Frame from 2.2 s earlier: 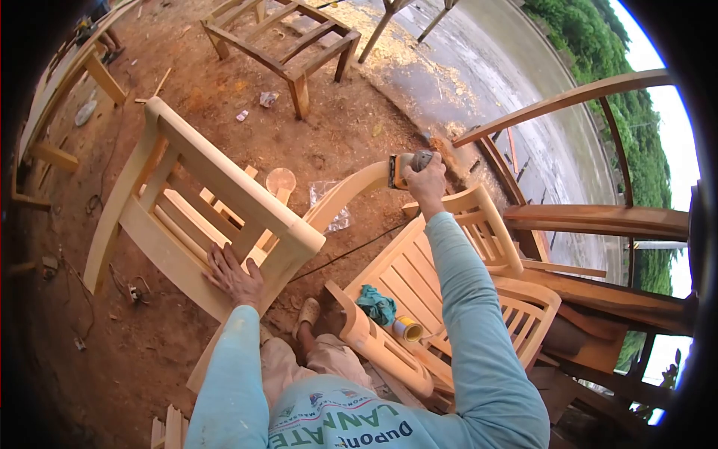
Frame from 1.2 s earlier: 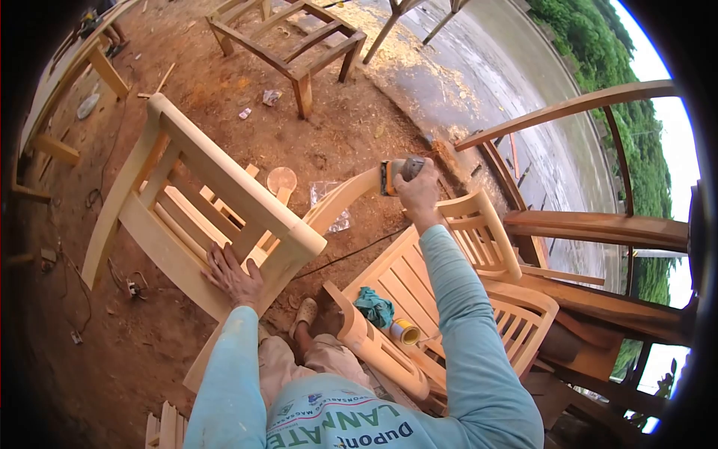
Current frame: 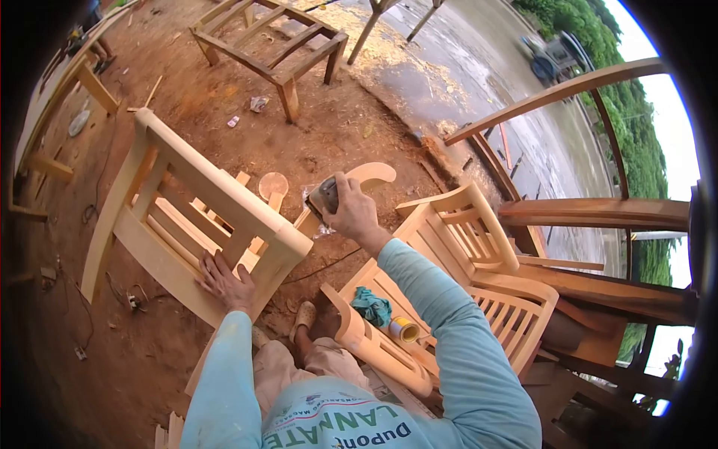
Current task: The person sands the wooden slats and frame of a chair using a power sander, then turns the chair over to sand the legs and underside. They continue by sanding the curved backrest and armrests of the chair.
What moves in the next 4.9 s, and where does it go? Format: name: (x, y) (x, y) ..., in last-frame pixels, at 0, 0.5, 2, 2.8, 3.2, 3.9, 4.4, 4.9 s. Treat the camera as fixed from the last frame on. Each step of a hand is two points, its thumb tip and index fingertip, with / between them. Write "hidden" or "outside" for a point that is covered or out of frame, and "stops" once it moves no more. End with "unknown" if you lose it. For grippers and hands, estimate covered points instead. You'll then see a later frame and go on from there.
orange and grey power sander: (323, 198) (396, 169) (303, 218) (400, 169) (396, 194) (352, 206) (330, 247) (312, 282)
right hand: (326, 209)/(340, 176) (395, 165)/(425, 154) (308, 233)/(299, 198) (402, 151)/(410, 157) (408, 191)/(410, 197) (364, 205)/(380, 201) (327, 254)/(355, 240) (307, 292)/(333, 282)

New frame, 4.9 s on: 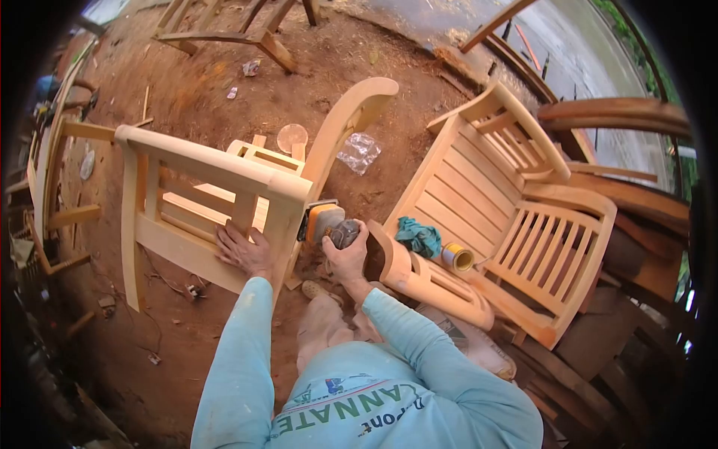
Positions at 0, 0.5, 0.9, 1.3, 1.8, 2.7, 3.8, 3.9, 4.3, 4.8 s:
orange and grey power sander: (330, 226) (338, 204) (359, 116) (380, 75) (360, 62) (403, 82) (325, 220) (323, 233) (380, 267) (347, 338)
light wooden slatted armchair: (237, 204) (237, 204) (237, 204) (237, 204) (237, 204) (237, 204) (237, 204) (229, 202) (239, 195) (216, 212)
left hand: (251, 229)/(226, 221) (250, 229)/(226, 223) (251, 229)/(226, 222) (251, 230)/(226, 223) (252, 230)/(225, 222) (253, 230)/(225, 221) (251, 229)/(226, 222) (250, 229)/(225, 222) (254, 233)/(227, 224) (246, 369)/(237, 359)
right hand: (326, 238)/(354, 220) (334, 216)/(364, 198) (353, 125)/(386, 102) (373, 79)/(407, 61) (354, 68)/(375, 48) (400, 74)/(434, 67) (338, 225)/(344, 216) (336, 234)/(342, 225) (387, 272)/(407, 252) (355, 345)/(373, 326)

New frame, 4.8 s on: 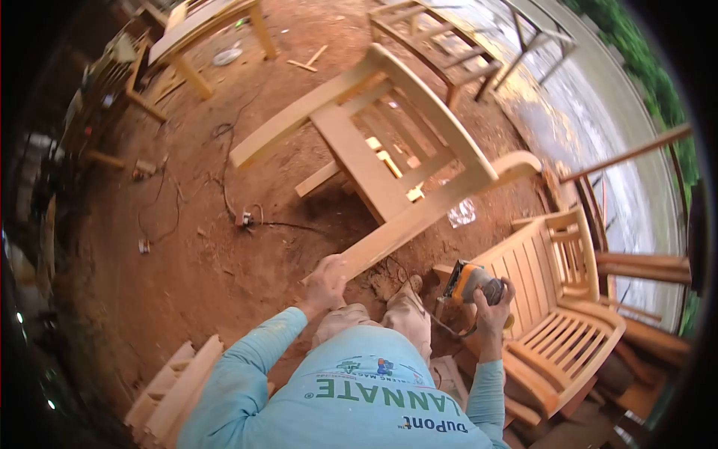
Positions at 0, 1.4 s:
orange and grey power sander: (473, 285) (410, 336)
light wooden slatted armchair: (387, 157) (358, 177)
left hand: (342, 278)/(343, 263) (248, 319)/(261, 331)
right hand: (478, 293)/(501, 280) (410, 339)/(433, 333)

